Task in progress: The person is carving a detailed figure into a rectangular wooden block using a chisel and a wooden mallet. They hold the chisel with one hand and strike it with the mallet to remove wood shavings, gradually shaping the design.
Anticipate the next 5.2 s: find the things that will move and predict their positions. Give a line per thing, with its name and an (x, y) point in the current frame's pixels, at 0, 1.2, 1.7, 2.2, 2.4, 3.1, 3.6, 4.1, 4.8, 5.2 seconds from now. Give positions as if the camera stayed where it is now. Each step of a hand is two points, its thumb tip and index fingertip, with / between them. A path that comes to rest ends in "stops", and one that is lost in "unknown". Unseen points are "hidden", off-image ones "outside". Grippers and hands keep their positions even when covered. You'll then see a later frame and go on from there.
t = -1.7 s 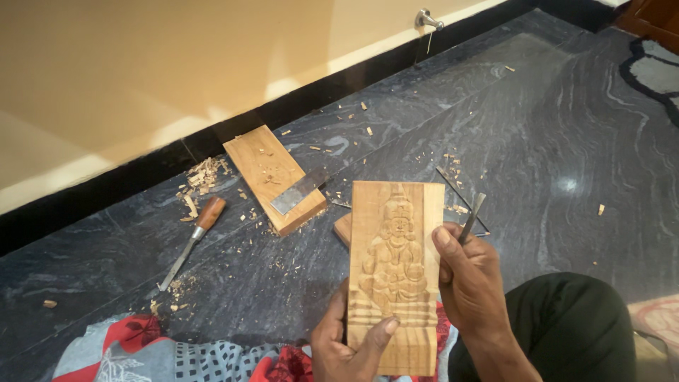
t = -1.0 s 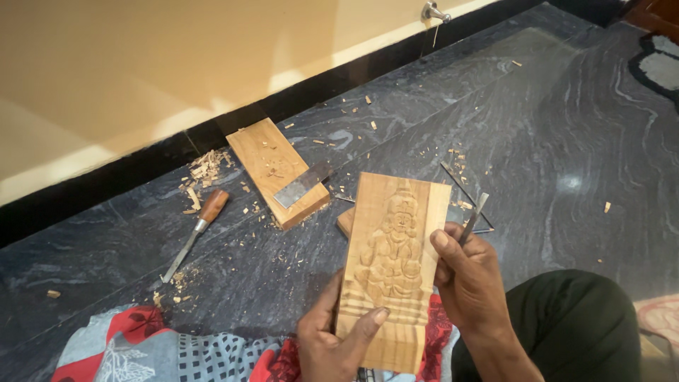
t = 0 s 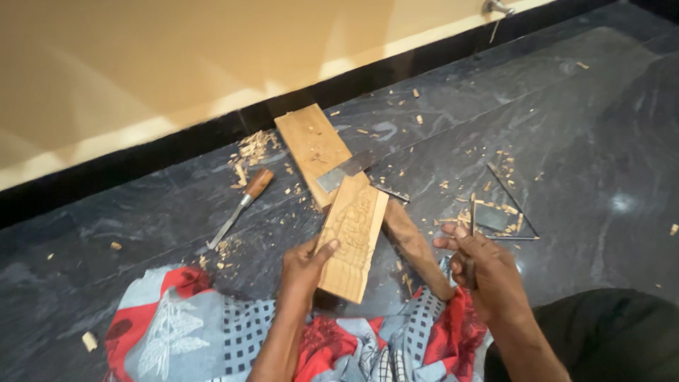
carved wooden block with figure: (353, 239) (376, 242) (375, 243) (372, 244) (352, 249) (353, 261) stops
small narrow carving chisel: (472, 236) (449, 244) (451, 244) (452, 244) (449, 244) (447, 245) (442, 246) (437, 246) (410, 267) (399, 261)
left hand: (335, 244)/(336, 237) (342, 258)/(340, 236) (342, 257)/(340, 237) (341, 257)/(341, 238) (333, 252)/(335, 244) (336, 267)/(333, 282) (379, 306)/(323, 249) (377, 285)/(325, 249) (360, 272)/(319, 244) (378, 287)/(326, 231)
right hand: (462, 234)/(446, 231) (432, 251)/(423, 237) (433, 251)/(424, 236) (434, 248)/(424, 235) (433, 248)/(425, 237) (430, 250)/(422, 238) (428, 247)/(419, 242) (424, 251)/(415, 244) (403, 266)/(399, 253) (393, 263)/(393, 242)

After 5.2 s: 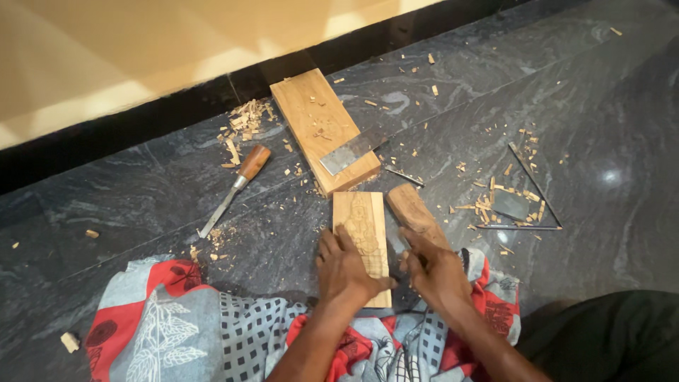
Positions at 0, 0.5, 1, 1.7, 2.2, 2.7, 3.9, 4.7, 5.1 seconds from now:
carved wooden block with figure: (362, 247) (363, 249) (363, 249) (361, 248) (341, 281) (352, 283) (360, 285) stops
small narrow carving chisel: (416, 255) (392, 243) (361, 229) (286, 213) (317, 211) (319, 229) stops
wooden club mallet: (422, 226) (422, 226) (422, 226) (422, 226) (422, 226) (422, 226) (432, 232) (436, 222) (422, 199)
left hand: (394, 284)/(336, 221) (416, 285)/(434, 253) (377, 233)/(376, 218) (295, 201)/(297, 197) (320, 205)/(322, 201) (325, 240)/(323, 226) (330, 246)/(331, 240) (335, 246)/(332, 239) (337, 247)/(334, 240)
right hand: (409, 257)/(409, 233) (435, 260)/(438, 228) (469, 250)/(461, 232) (335, 281)/(396, 239) (368, 327)/(359, 254) (371, 325)/(359, 258) (419, 254)/(440, 214) (433, 249)/(444, 227) (420, 235)/(438, 199)

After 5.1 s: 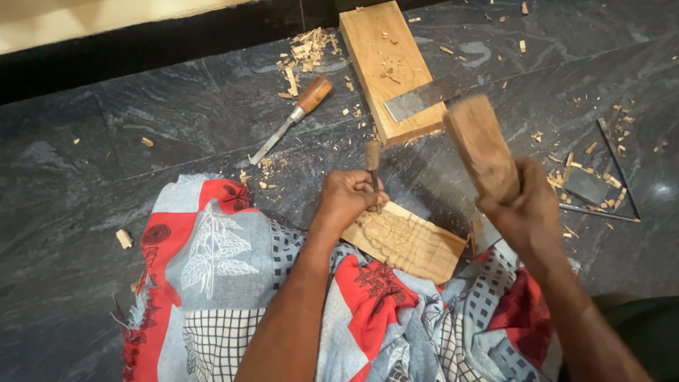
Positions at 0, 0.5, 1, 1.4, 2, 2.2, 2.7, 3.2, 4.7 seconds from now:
small narrow carving chisel: (373, 175) (380, 173) (380, 176) (387, 186) (377, 173) (379, 174) (391, 175) (392, 177) (398, 174)
wooden club mallet: (489, 159) (429, 112) (423, 121) (469, 114) (490, 162) (487, 164) (448, 134) (447, 139) (500, 163)
left hand: (385, 197)/(382, 190) (382, 195)/(383, 193) (385, 199)/(384, 195) (383, 201)/(389, 197) (387, 196)/(386, 190) (389, 197)/(388, 190) (390, 198)/(389, 194) (387, 199)/(391, 198) (390, 198)/(396, 195)
right hand: (480, 196)/(507, 161) (450, 139)/(432, 84) (458, 140)/(433, 90) (473, 159)/(489, 98) (482, 200)/(510, 148) (477, 202)/(507, 148) (475, 161)/(465, 105) (480, 163)/(472, 109) (489, 202)/(516, 156)

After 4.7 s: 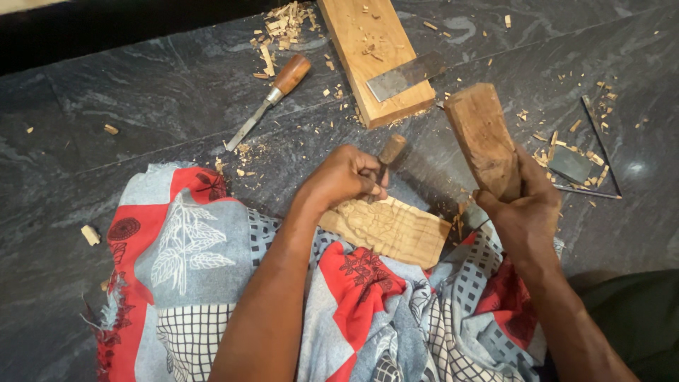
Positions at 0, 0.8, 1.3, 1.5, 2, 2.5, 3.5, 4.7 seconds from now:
small narrow carving chisel: (385, 163) (388, 183) (355, 157) (355, 157) (356, 160) (362, 161) (360, 167) (347, 167)
wooden club mallet: (490, 151) (502, 141) (503, 146) (502, 147) (493, 151) (409, 103) (401, 114) (440, 110)
left hand: (377, 189)/(384, 186) (377, 197)/(385, 197) (365, 178)/(366, 174) (363, 180)/(365, 175) (366, 184)/(366, 178) (366, 185)/(368, 184) (366, 187)/(361, 187) (353, 184)/(357, 179)
right hand: (479, 190)/(506, 143) (490, 179)/(521, 128) (488, 185)/(515, 136) (487, 187)/(513, 140) (481, 187)/(507, 139) (448, 126)/(424, 71) (439, 126)/(409, 81) (450, 152)/(462, 89)

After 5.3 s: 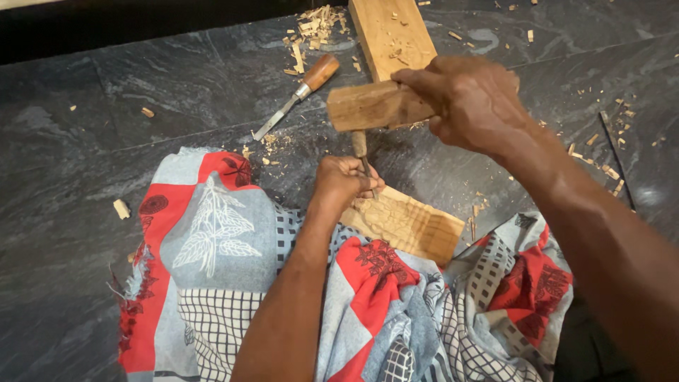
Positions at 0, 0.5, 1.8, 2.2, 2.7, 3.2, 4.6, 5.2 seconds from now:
carved wooden block with figure: (402, 222) (402, 222) (402, 222) (402, 222) (402, 222) (402, 222) (389, 177) (393, 180)
small narrow carving chisel: (364, 160) (372, 165) (381, 160) (399, 170) (403, 171) (315, 134) (333, 139) (366, 150)
wooden club mallet: (395, 103) (403, 112) (514, 141) (512, 129) (480, 143) (488, 187) (557, 171) (557, 171)
left hand: (375, 179)/(376, 174) (377, 183)/(381, 179) (387, 180)/(392, 177) (394, 188)/(397, 186) (396, 185)/(400, 189) (333, 147)/(335, 143) (359, 146)/(355, 142) (387, 156)/(385, 156)
right hand: (437, 115)/(402, 74) (444, 118)/(416, 77) (498, 189)/(516, 142) (495, 180)/(521, 122) (494, 183)/(501, 126) (471, 206)/(490, 175) (434, 191)/(417, 168) (467, 188)/(478, 163)

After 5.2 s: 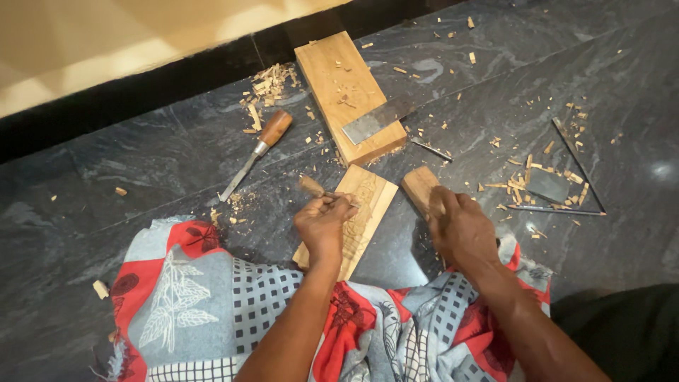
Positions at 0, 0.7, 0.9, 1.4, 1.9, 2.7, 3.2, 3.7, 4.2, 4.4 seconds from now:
carved wooden block with figure: (351, 223) (351, 223) (347, 221) (338, 218) stops
small narrow carving chisel: (325, 194) (303, 189) (294, 190) (312, 192) (325, 186) (331, 180) (357, 181) (326, 182) (332, 181) (336, 180)
wooden club mallet: (433, 202) (433, 202) (433, 202) (433, 202) (444, 223) (443, 220) (402, 156) (457, 160) (450, 169) (435, 159)
left hand: (346, 197)/(345, 197) (324, 192)/(319, 187) (314, 188)/(314, 186) (334, 197)/(333, 196) (343, 197)/(347, 197) (342, 196)/(349, 194) (357, 198)/(356, 194) (340, 196)/(344, 193) (344, 197)/(348, 194) (346, 197)/(349, 194)
right hand: (430, 217)/(437, 190) (386, 233)/(394, 176) (372, 249)/(371, 189) (364, 240)/(391, 209) (435, 210)/(457, 190) (434, 221)/(451, 198) (411, 174)/(406, 116) (437, 177)/(463, 121) (434, 184)/(460, 132) (429, 179)/(450, 120)

